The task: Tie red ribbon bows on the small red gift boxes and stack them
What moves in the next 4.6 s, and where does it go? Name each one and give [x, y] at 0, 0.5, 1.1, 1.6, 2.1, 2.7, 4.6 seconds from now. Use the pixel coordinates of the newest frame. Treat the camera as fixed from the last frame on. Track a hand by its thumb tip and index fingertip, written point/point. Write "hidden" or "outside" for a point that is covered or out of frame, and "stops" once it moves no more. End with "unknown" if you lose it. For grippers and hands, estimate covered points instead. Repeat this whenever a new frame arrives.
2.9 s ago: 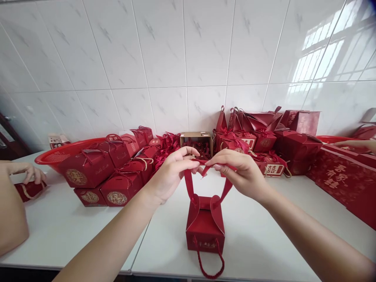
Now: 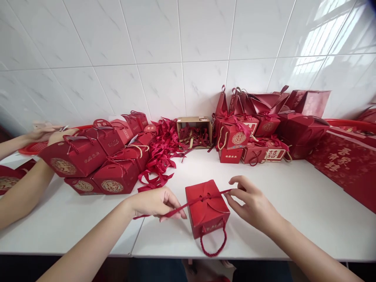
small red gift box with cord handle: [206, 208] [211, 216] [213, 216] [213, 212] [210, 214] [216, 222] [278, 131]
red satin ribbon: [205, 198] [211, 196] [216, 199] [212, 202] [208, 201] [215, 207] [276, 114]
red gift box with gold emblem and bow: [234, 136] [234, 136] [234, 136] [234, 136] [234, 136] [234, 136] [228, 127]
left hand: [180, 215]/[184, 219] [203, 197]/[215, 194] [205, 206]/[217, 209] [201, 199]/[192, 203] [198, 184]/[185, 200] [192, 211]/[200, 195] [224, 135]/[217, 123]
right hand: [231, 195]/[231, 203] [212, 197]/[213, 205] [223, 208]/[223, 208] [233, 204]/[237, 206] [234, 211]/[237, 214] [236, 265]/[223, 199] unknown

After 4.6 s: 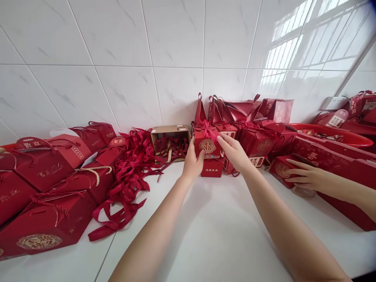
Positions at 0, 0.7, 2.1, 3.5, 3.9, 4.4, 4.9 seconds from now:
red satin ribbon: [115, 220] [115, 220] [115, 220] [121, 223] [146, 218] [156, 251] [149, 233]
red gift box with gold emblem and bow: [207, 143] [210, 146] [213, 145] [214, 149] stops
left hand: [204, 150]/[196, 136] [208, 162]/[199, 148] [205, 164]/[203, 156] [127, 227]/[128, 230] [168, 238]/[176, 228] [154, 258]/[151, 280] [145, 234]/[143, 231]

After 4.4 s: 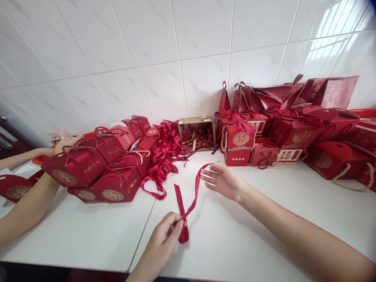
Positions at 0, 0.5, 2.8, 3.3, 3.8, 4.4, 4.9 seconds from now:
small red gift box with cord handle: [118, 185] [118, 185] [190, 211] [190, 209] [193, 211] [197, 208] [199, 206]
red satin ribbon: [185, 215] [180, 200] [279, 185] [255, 198] [247, 200] [235, 215] [236, 205]
left hand: [184, 217]/[182, 231] [178, 198]/[176, 197] [178, 232]/[182, 202] [180, 230]/[190, 213] [191, 194]/[196, 193] [188, 181]/[192, 186] [187, 188]/[191, 181]
right hand: [209, 168]/[210, 172] [187, 194]/[186, 217] [249, 157]/[253, 156] [213, 184]/[224, 193] [204, 183]/[225, 189] [203, 181]/[202, 186] [206, 171]/[207, 173]

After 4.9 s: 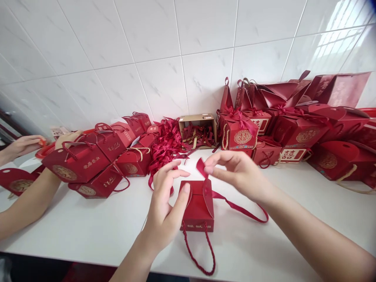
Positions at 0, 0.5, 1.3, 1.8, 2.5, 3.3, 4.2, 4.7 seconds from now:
small red gift box with cord handle: [197, 205] [197, 205] [208, 209] [214, 218] [217, 220] [224, 220] [227, 224] [220, 227]
red satin ribbon: [235, 206] [225, 208] [212, 211] [218, 217] [222, 216] [199, 204] [226, 211] [218, 211]
left hand: [185, 187]/[190, 179] [175, 203]/[174, 192] [187, 214]/[188, 199] [189, 217]/[192, 202] [192, 220]/[194, 203] [145, 204]/[142, 208] [205, 204]/[189, 216] [188, 211]/[190, 214]

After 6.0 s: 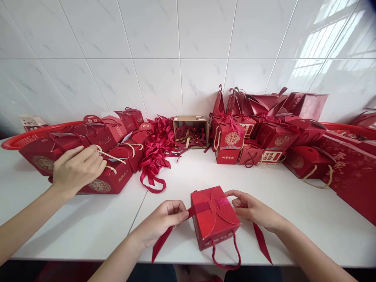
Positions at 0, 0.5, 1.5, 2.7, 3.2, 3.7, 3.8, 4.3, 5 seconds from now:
small red gift box with cord handle: [214, 216] [191, 210] stops
red satin ribbon: [211, 205] [192, 200] [193, 201] [194, 202] [202, 199] [193, 197] [193, 198] [186, 202] [190, 197]
left hand: [192, 211]/[181, 221] [163, 200]/[156, 205] [159, 200]/[142, 205] [163, 202]/[152, 203] [163, 228]/[169, 218] [136, 195]/[142, 191] [137, 189]/[142, 188] [153, 167]/[161, 163] [148, 160]/[147, 155]
right hand: [229, 209]/[221, 200] [225, 205]/[228, 209] [237, 201]/[249, 209] [220, 204]/[228, 207] [221, 223]/[215, 210] [252, 192]/[250, 192] [258, 186]/[255, 187] [240, 177]/[243, 186] [249, 177]/[244, 173]

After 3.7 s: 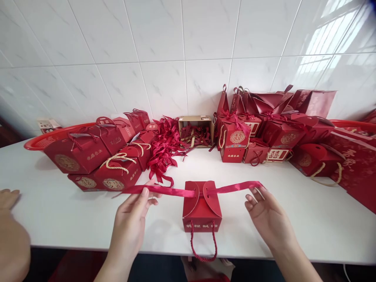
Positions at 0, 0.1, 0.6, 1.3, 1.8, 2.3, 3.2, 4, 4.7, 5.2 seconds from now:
small red gift box with cord handle: [201, 206] [201, 206] [201, 206] [201, 206] [201, 213] [201, 214] [202, 212] [204, 206] stops
red satin ribbon: [201, 192] [202, 192] [196, 195] [199, 191] [200, 190] [201, 189] [203, 162] [203, 195] stops
left hand: [150, 189]/[154, 186] [151, 183]/[155, 182] [167, 162]/[172, 159] [162, 155]/[160, 151] [182, 132]/[184, 131] [188, 125]/[193, 128] [199, 157]/[204, 140] [171, 190]/[173, 189] [197, 193]/[189, 185] [182, 192]/[179, 193]
right hand: [258, 187]/[257, 188] [264, 181]/[262, 183] [247, 171]/[250, 180] [255, 172]/[250, 169] [226, 125]/[222, 127] [223, 131]/[221, 132] [222, 164]/[204, 164] [248, 188]/[244, 176] [216, 199]/[213, 175] [235, 198]/[248, 209]

